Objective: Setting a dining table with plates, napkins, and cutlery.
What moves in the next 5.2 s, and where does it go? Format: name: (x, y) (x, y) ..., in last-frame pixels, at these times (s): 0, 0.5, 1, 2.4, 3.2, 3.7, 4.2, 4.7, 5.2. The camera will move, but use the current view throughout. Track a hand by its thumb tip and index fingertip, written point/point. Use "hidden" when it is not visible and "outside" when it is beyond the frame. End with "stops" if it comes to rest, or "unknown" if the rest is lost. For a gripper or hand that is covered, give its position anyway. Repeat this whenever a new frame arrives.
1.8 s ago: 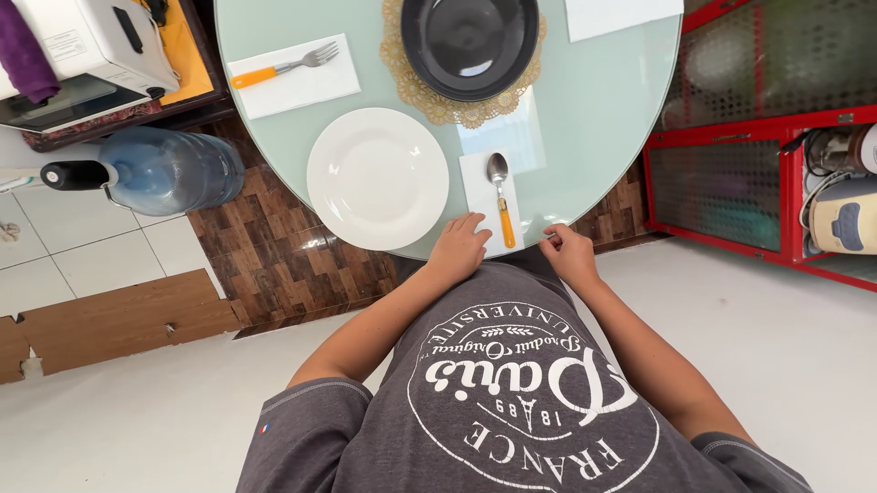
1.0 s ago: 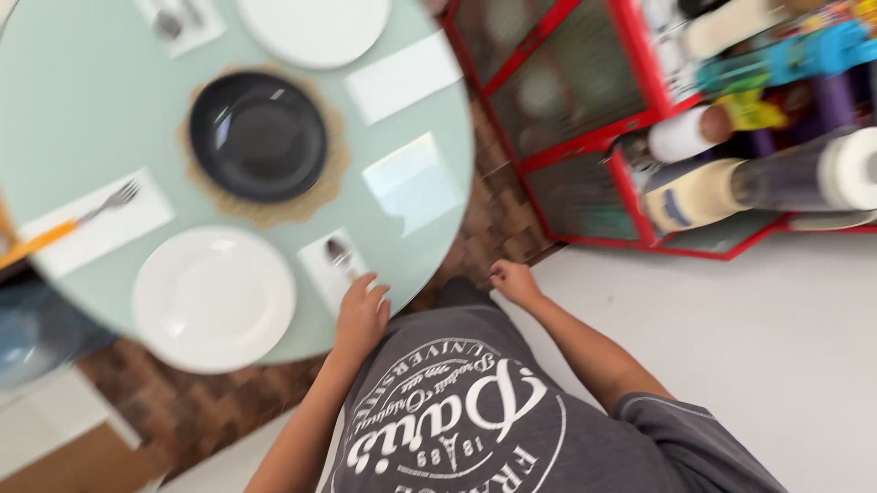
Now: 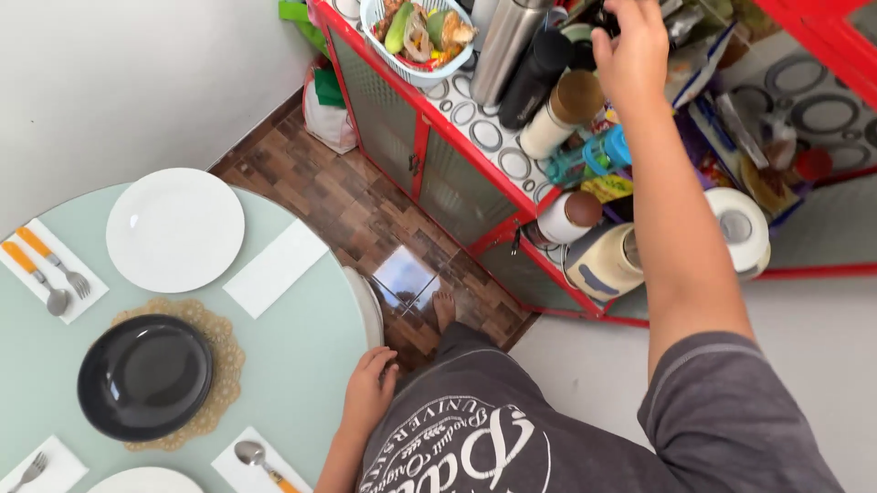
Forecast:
pair of metal chopsticks: hidden hidden hidden (535, 216) (467, 226) (420, 227) (366, 327) (258, 460) (241, 492)
silver table knife: hidden hidden hidden hidden hidden hidden (477, 162) (255, 422) (215, 483)
left hand: (393, 367)/(393, 355) (440, 274)/(437, 262) (444, 259)/(441, 249) (493, 252)/(498, 243) (469, 258)/(477, 249) (437, 263)/(444, 261) (404, 325)/(420, 324) (302, 479)/(300, 452) outside/(297, 485)
right hand: (597, 31)/(607, 5) (578, 1)/outside outside (558, 194)/(564, 191) (685, 66)/(698, 48) (715, 59)/(718, 52) (565, 196)/(576, 205) (342, 463)/(322, 450) outside/(303, 491)

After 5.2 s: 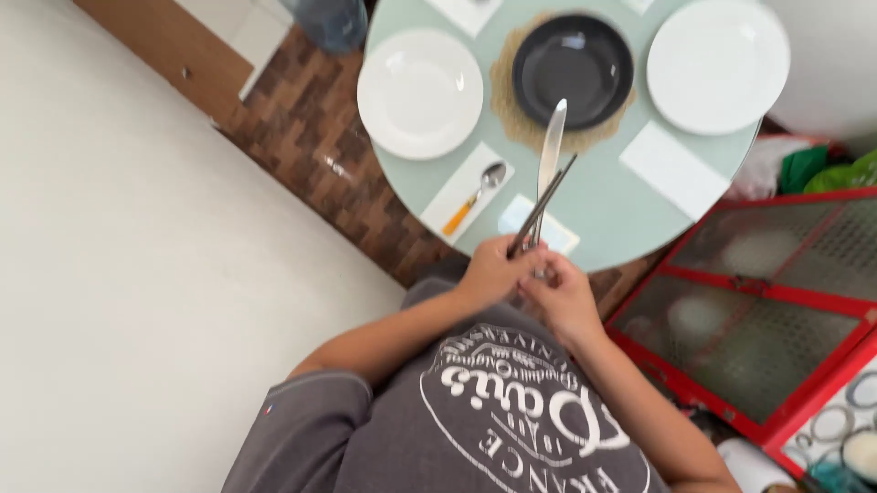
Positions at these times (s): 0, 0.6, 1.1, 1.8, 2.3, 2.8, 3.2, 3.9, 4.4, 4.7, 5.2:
pair of metal chopsticks: (541, 207) (506, 177) (516, 161) (477, 186) (454, 180) (452, 176) (452, 170) (448, 175) (471, 185) (465, 178) (463, 179)
silver table knife: (545, 181) (499, 150) (413, 14) outside outside outside stops
left hand: (540, 255)/(542, 254) (468, 193)/(468, 196) (377, 21)/(385, 24) outside outside outside outside outside (403, 9)/(416, 1) (384, 39)/(394, 35) (389, 58)/(396, 59)
right hand: (526, 278)/(526, 256) (465, 175)/(469, 171) (490, 148)/(488, 148) (463, 165)/(463, 166) (445, 159)/(445, 161) (443, 156)/(442, 158) (442, 149)/(442, 152) (442, 156)/(442, 158) (450, 188)/(460, 190) (446, 180)/(460, 183) (443, 183)/(458, 186)

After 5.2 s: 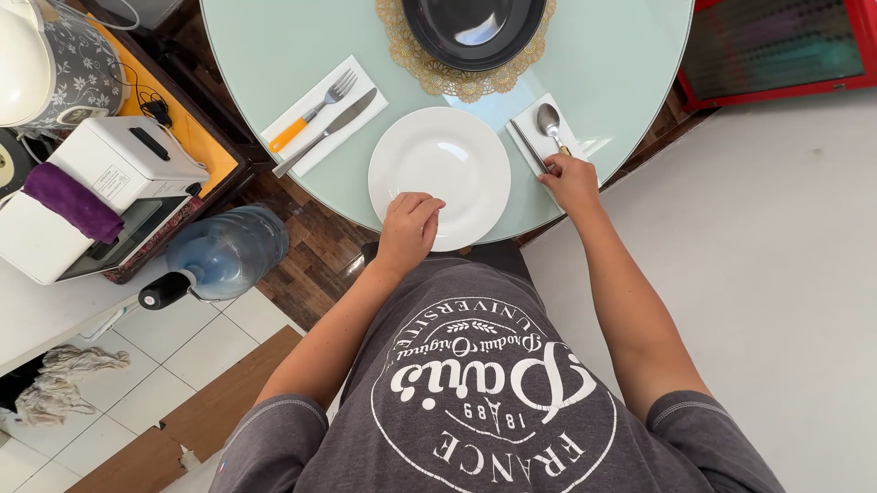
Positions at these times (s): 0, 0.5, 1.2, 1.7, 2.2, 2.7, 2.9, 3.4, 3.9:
left hand: (435, 213)/(441, 206) (448, 209)/(455, 202) (454, 207)/(461, 201) (453, 210)/(461, 204) (454, 212)/(461, 206) (453, 213)/(461, 207) (452, 214)/(460, 206) (464, 218)/(472, 211) (568, 210)/(570, 200)
right hand: (539, 179)/(546, 163) (544, 175)/(552, 158) (545, 177)/(553, 163) (555, 176)/(554, 172) (555, 176)/(552, 170) (547, 181)/(551, 176) (547, 181)/(550, 176) (527, 209)/(529, 203) (634, 150)/(634, 144)

